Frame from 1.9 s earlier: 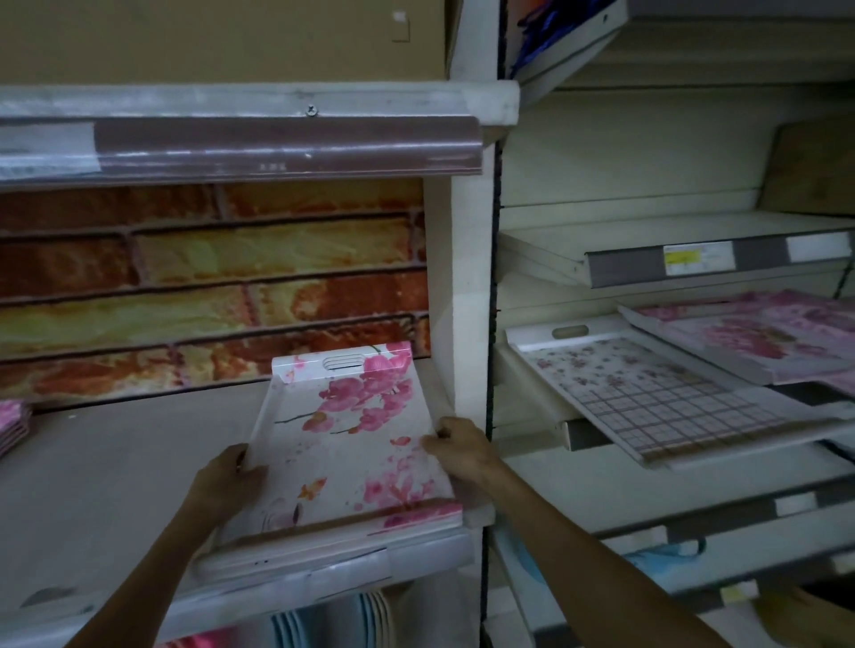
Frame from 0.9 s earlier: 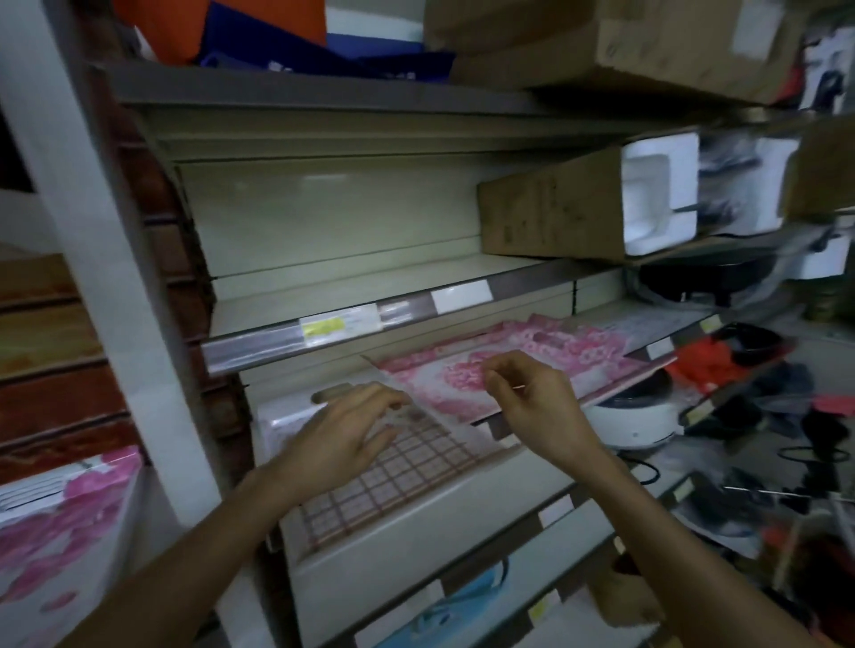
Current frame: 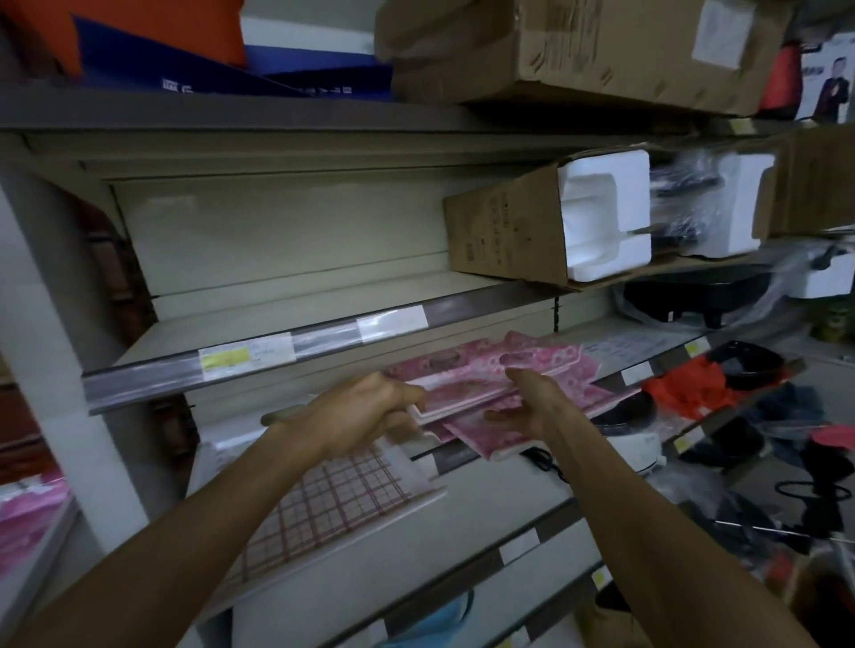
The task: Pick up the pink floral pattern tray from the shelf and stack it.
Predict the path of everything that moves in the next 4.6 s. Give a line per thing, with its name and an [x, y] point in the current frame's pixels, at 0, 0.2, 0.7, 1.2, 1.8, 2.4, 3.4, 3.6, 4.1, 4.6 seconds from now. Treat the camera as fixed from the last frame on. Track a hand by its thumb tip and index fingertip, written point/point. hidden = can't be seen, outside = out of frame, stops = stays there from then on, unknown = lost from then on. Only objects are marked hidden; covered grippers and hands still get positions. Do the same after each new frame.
pink peony tray: [481, 374] [478, 376] [451, 426] [358, 599] outside outside outside outside outside outside
left hand: [419, 414]/[411, 423] [427, 417]/[423, 419] [283, 439]/[314, 447] [79, 570]/[112, 578] outside outside outside outside outside outside
right hand: [500, 376]/[497, 379] [499, 377]/[498, 359] [511, 417]/[505, 396] [455, 630]/[444, 576] outside outside outside outside outside outside

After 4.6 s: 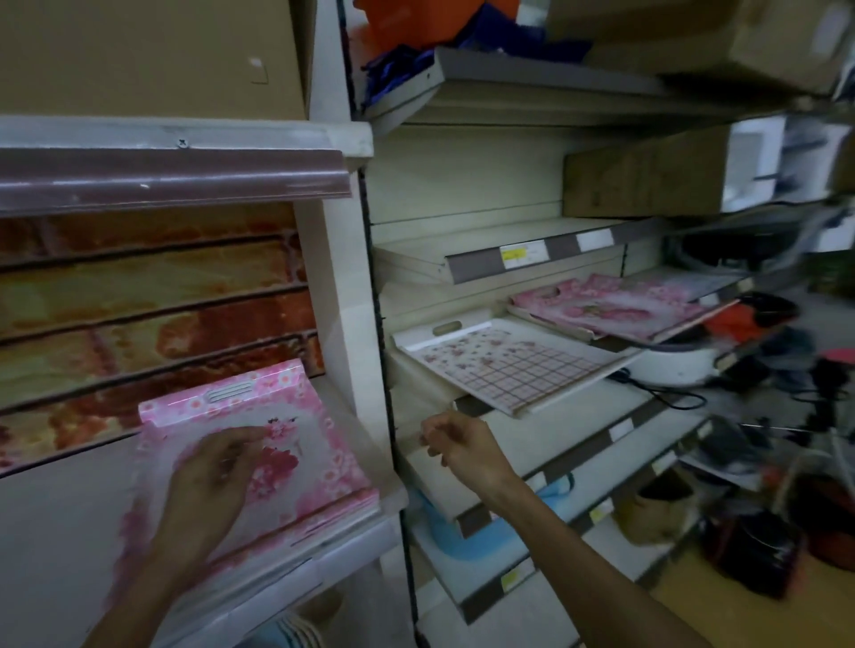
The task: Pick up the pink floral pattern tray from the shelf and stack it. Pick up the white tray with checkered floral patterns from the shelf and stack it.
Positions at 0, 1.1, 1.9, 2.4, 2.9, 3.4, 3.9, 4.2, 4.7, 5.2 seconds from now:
white checkered floral tray: [508, 361] [515, 359] [496, 441] [433, 513] [299, 534] [212, 440] [235, 457] [239, 469] [243, 474] [254, 464]
left hand: [259, 448]/[269, 438] [547, 391]/[567, 375] [491, 530]/[503, 516] [373, 589]/[364, 551] [135, 579]/[144, 555] [64, 479]/[63, 475] [119, 504]/[110, 490] [132, 513]/[130, 500] [132, 521]/[134, 509] [174, 458]/[182, 441]
right hand: [431, 434]/[424, 435] [634, 431]/[621, 430] [571, 377]/[562, 386] [508, 396]/[501, 409] [391, 378]/[376, 390] [317, 418]/[314, 399] [324, 445]/[315, 432] [328, 450]/[321, 435] [328, 462]/[323, 444] [412, 383]/[407, 384]

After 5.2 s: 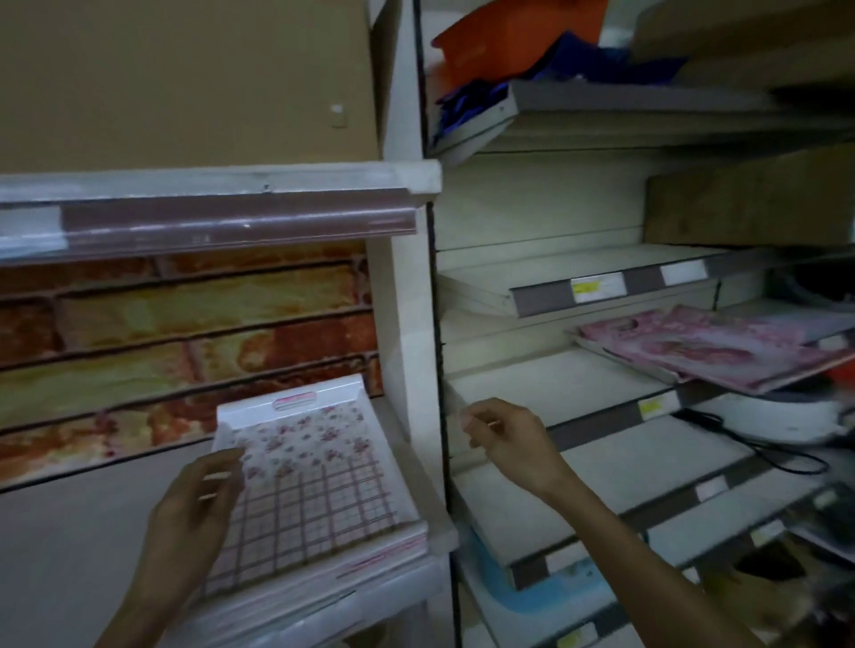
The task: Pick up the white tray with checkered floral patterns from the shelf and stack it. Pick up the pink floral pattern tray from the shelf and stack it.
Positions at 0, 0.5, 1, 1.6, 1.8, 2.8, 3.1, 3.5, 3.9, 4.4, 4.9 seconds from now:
pink peony tray: [715, 347] [715, 347] [715, 347] [688, 352] [685, 349] [704, 455] [643, 498] [536, 556] [396, 610] [283, 519] [274, 421]
left hand: [236, 475]/[244, 459] [497, 428]/[511, 420] [714, 381]/[719, 391] [731, 372]/[704, 362] [718, 371]/[704, 357] [732, 474]/[717, 466] [713, 527]/[694, 525] outside outside outside [171, 485]/[158, 477]
right hand: [466, 421]/[461, 421] [739, 372]/[729, 377] outside [845, 311]/[834, 317] [850, 311]/[840, 315] [847, 385]/[817, 396] [764, 404]/[733, 414] [637, 437]/[609, 454] [497, 468]/[477, 484] [401, 460]/[383, 460] [377, 416]/[363, 392]

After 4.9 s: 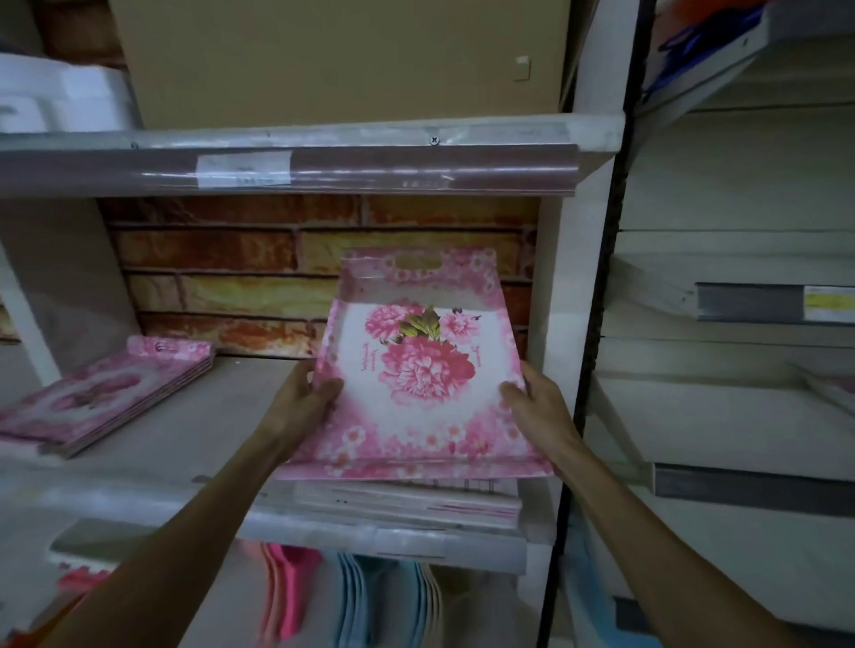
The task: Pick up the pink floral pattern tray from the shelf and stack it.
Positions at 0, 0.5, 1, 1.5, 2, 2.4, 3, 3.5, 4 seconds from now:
pink peony tray: [421, 363] [427, 406] [432, 423] [443, 417] stops
pink peony tray: [835, 389] [835, 389] [835, 389] [835, 389] [835, 389] [835, 389] [835, 389] outside outside
left hand: [335, 383]/[329, 375] [346, 406]/[349, 411] [351, 417]/[352, 423] [361, 393]/[368, 379] [558, 384]/[578, 380] [848, 445]/outside outside outside outside
right hand: [508, 385]/[500, 359] [499, 431]/[490, 415] [503, 444]/[495, 428] [546, 427]/[541, 428] [807, 517]/[790, 525] outside outside outside outside

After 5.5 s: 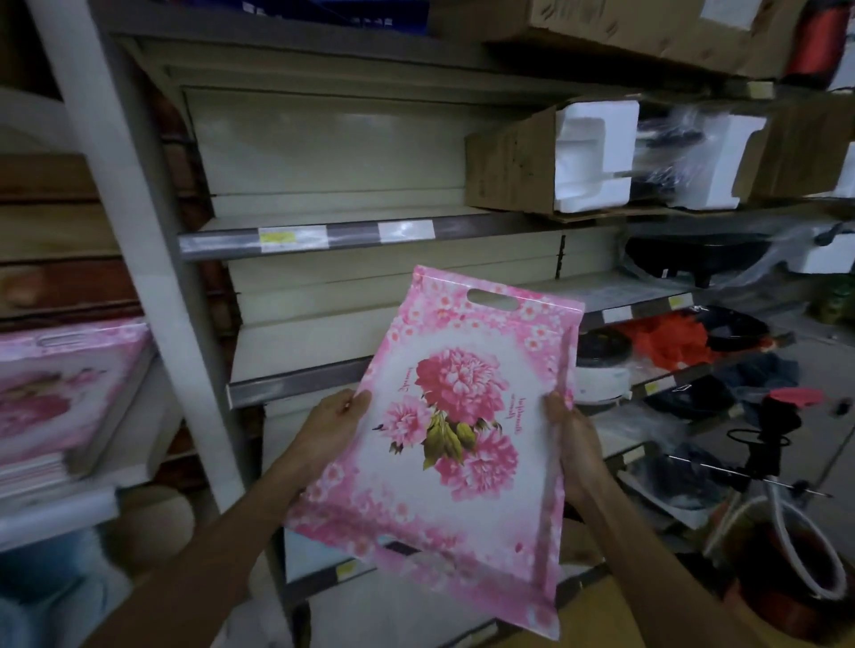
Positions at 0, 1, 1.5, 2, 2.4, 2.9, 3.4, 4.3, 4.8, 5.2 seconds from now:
pink peony tray: [454, 428] [83, 471] outside [45, 383] [55, 404] [50, 410] [28, 395] stops
left hand: [367, 388]/[377, 404] outside outside outside outside outside outside outside outside outside
right hand: [542, 399]/[528, 401] [169, 423]/[167, 422] [53, 390]/[63, 370] [86, 392]/[83, 384] [97, 404]/[95, 392] [86, 376]/[89, 379] outside outside outside outside

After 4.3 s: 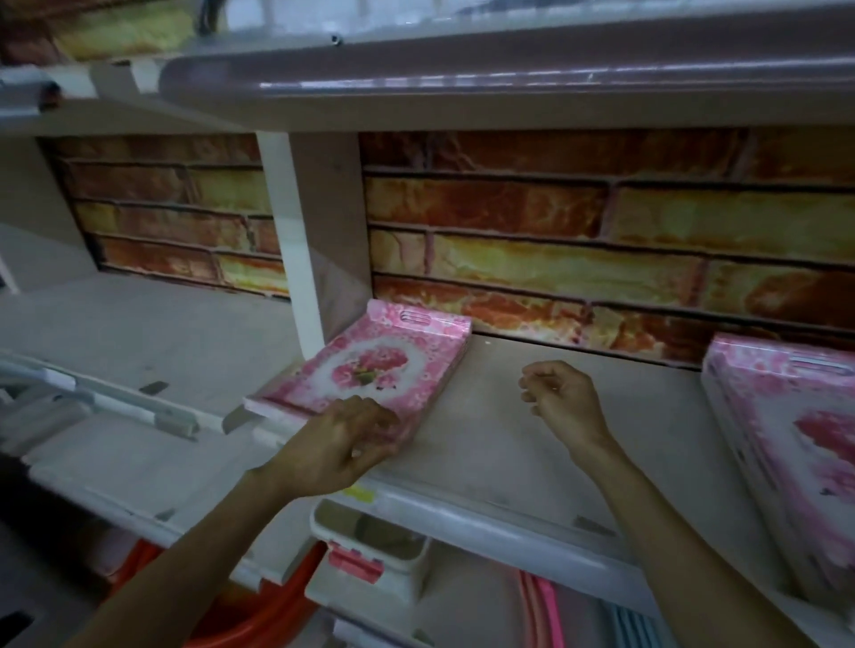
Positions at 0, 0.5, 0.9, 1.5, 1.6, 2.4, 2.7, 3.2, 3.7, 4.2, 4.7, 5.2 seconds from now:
stack of small pink floral trays: [370, 370] [374, 368] [381, 355] [445, 354] [468, 354] [731, 371] [832, 387] [825, 450] [820, 467] stops
left hand: [394, 446]/[394, 425] [381, 444]/[386, 431] [392, 403]/[397, 389] [377, 319]/[382, 318] [384, 312]/[378, 307] [695, 319]/[707, 360] [833, 347]/[815, 381] [836, 414]/[794, 433] [820, 428]/[797, 450] [820, 429]/[803, 456] [802, 408]/[768, 465] [834, 413]/[781, 451]
right hand: [528, 379]/[522, 377] [457, 380]/[447, 395] [423, 359]/[415, 361] [503, 345]/[497, 344] [535, 343]/[532, 336] outside outside outside outside outside outside outside

